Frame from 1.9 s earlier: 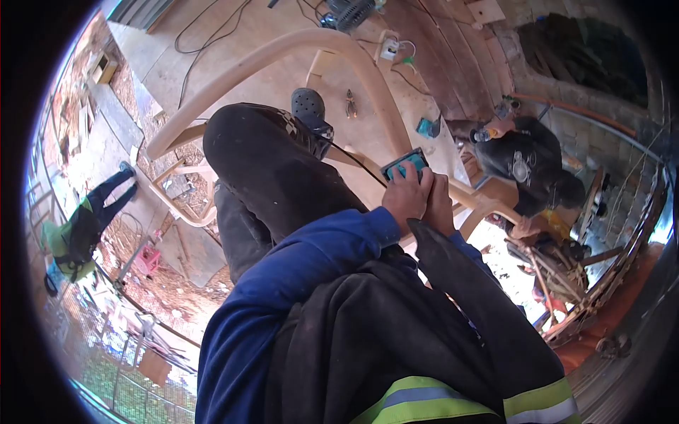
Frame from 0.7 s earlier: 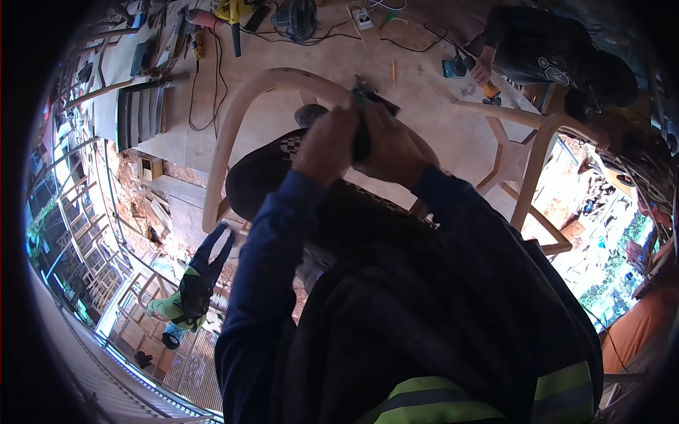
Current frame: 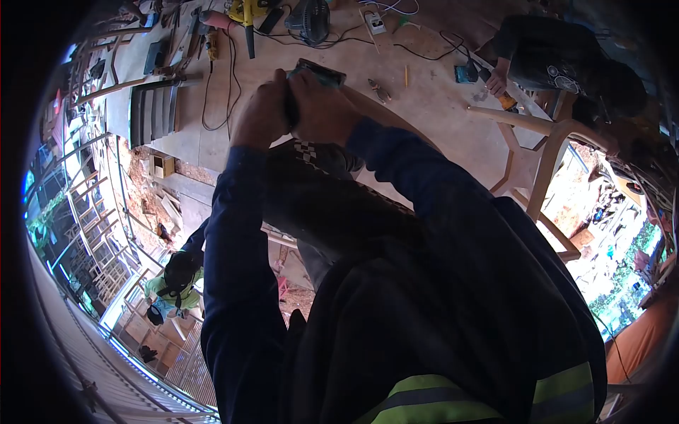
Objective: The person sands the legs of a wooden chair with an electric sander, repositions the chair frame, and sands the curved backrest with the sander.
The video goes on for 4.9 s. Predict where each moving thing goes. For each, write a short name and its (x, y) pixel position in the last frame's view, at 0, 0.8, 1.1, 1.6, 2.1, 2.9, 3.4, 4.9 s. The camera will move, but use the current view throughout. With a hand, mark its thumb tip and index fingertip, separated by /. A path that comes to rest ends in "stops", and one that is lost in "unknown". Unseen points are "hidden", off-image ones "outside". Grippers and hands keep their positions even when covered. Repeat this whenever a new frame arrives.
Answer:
teal electric palm sander: (310, 83) (338, 94) (320, 86) (410, 142) (289, 84) (438, 169) (324, 85) (448, 172)
left hand: (287, 100)/(285, 84) (309, 114)/(312, 86) (292, 109)/(290, 88) (394, 170)/(400, 146) (273, 121)/(268, 95) (435, 167)/(452, 137) (320, 83)/(314, 29) (475, 187)/(494, 166)
right hand: (294, 124)/(296, 85) (321, 132)/(321, 97) (299, 129)/(299, 87) (400, 183)/(410, 148) (282, 131)/(275, 87) (417, 188)/(441, 150) (314, 100)/(305, 50) (452, 204)/(469, 168)

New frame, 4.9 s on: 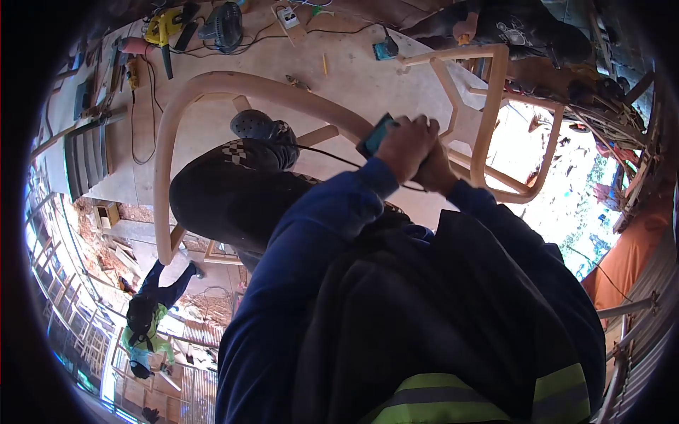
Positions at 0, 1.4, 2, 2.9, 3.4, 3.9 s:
teal electric palm sander: (380, 138) (218, 80) (369, 133) (315, 90) (184, 91) (301, 109)
left hand: (412, 146)/(427, 120) (233, 53)/(221, 34) (399, 143)/(416, 118) (312, 82)/(315, 41) (180, 78)/(163, 50) (296, 122)/(283, 86)
right hand: (392, 171)/(401, 129) (207, 88)/(208, 58) (378, 165)/(398, 121) (306, 95)/(311, 45) (163, 95)/(155, 62) (295, 140)/(281, 89)

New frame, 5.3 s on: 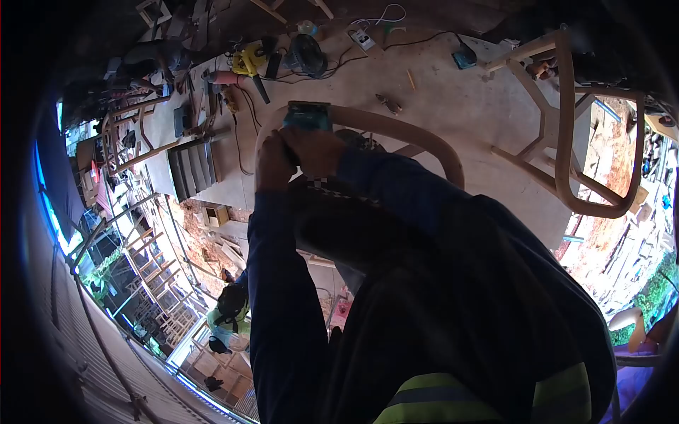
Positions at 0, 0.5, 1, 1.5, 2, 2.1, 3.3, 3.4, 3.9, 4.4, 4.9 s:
teal electric palm sander: (307, 120) (413, 130) (349, 115) (272, 125) (271, 133) (273, 131) (247, 254) (248, 249) (247, 226) (248, 263) (245, 192)
left hand: (291, 147)/(285, 140) (406, 158)/(406, 148) (340, 137)/(337, 122) (276, 151)/(265, 140) (276, 156)/(270, 150) (277, 155)/(271, 149) (265, 261)/(247, 261) (263, 254)/(247, 256) (259, 226)/(245, 227) (265, 266)/(247, 268) (257, 192)/(243, 192)
right hand: (298, 165)/(281, 131) (409, 173)/(414, 133) (342, 157)/(334, 111) (280, 157)/(260, 133) (294, 161)/(271, 142) (294, 161)/(273, 140) (270, 265)/(249, 259) (273, 258)/(249, 252) (271, 225)/(245, 219) (273, 272)/(252, 268) (273, 191)/(243, 184)

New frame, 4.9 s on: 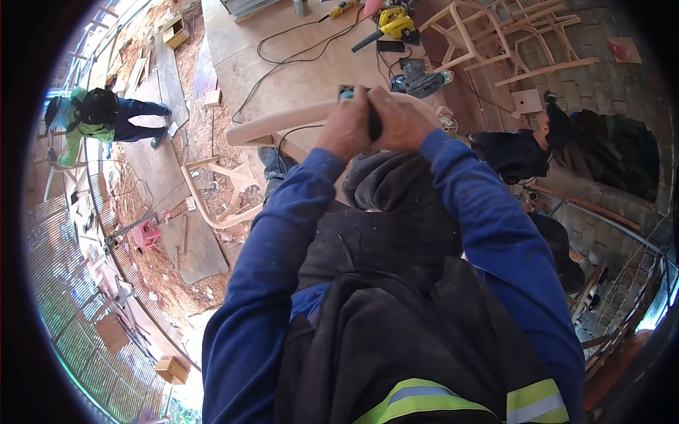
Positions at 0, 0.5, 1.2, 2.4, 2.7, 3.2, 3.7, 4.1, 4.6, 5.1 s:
teal electric palm sander: (359, 102) (378, 108) (235, 134) (469, 178) (465, 245) (447, 265) (481, 189) (428, 95) (454, 118) (484, 241)
left hand: (371, 122)/(363, 101) (365, 132)/(362, 93) (223, 149)/(220, 105) (467, 168)/(474, 160) (467, 243)/(475, 233) (455, 291)/(453, 284) (464, 180)/(477, 172) (424, 105)/(437, 95) (446, 115)/(451, 107) (469, 238)/(476, 229)
right hand: (370, 138)/(368, 96) (369, 133)/(370, 89) (230, 145)/(215, 115) (481, 187)/(487, 164) (465, 253)/(483, 234) (447, 289)/(472, 280) (465, 192)/(486, 168) (436, 88)/(439, 66) (461, 116)/(466, 94) (468, 243)/(485, 223)

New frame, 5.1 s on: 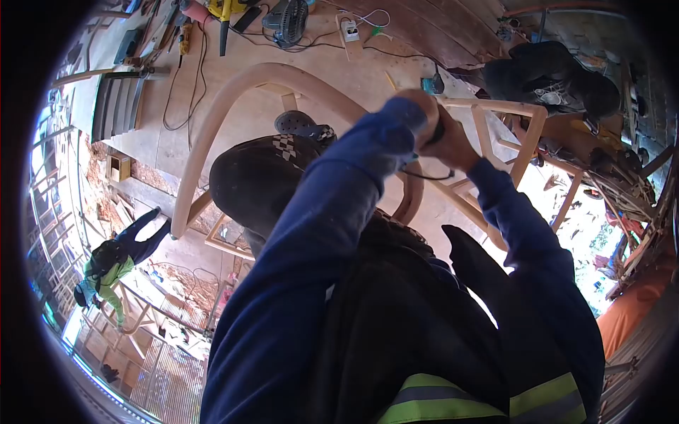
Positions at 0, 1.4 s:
teal electric palm sander: (434, 131) (257, 60)
left hand: (406, 145)/(415, 123) (248, 65)/(249, 42)
right hand: (412, 148)/(423, 108) (253, 49)/(253, 23)

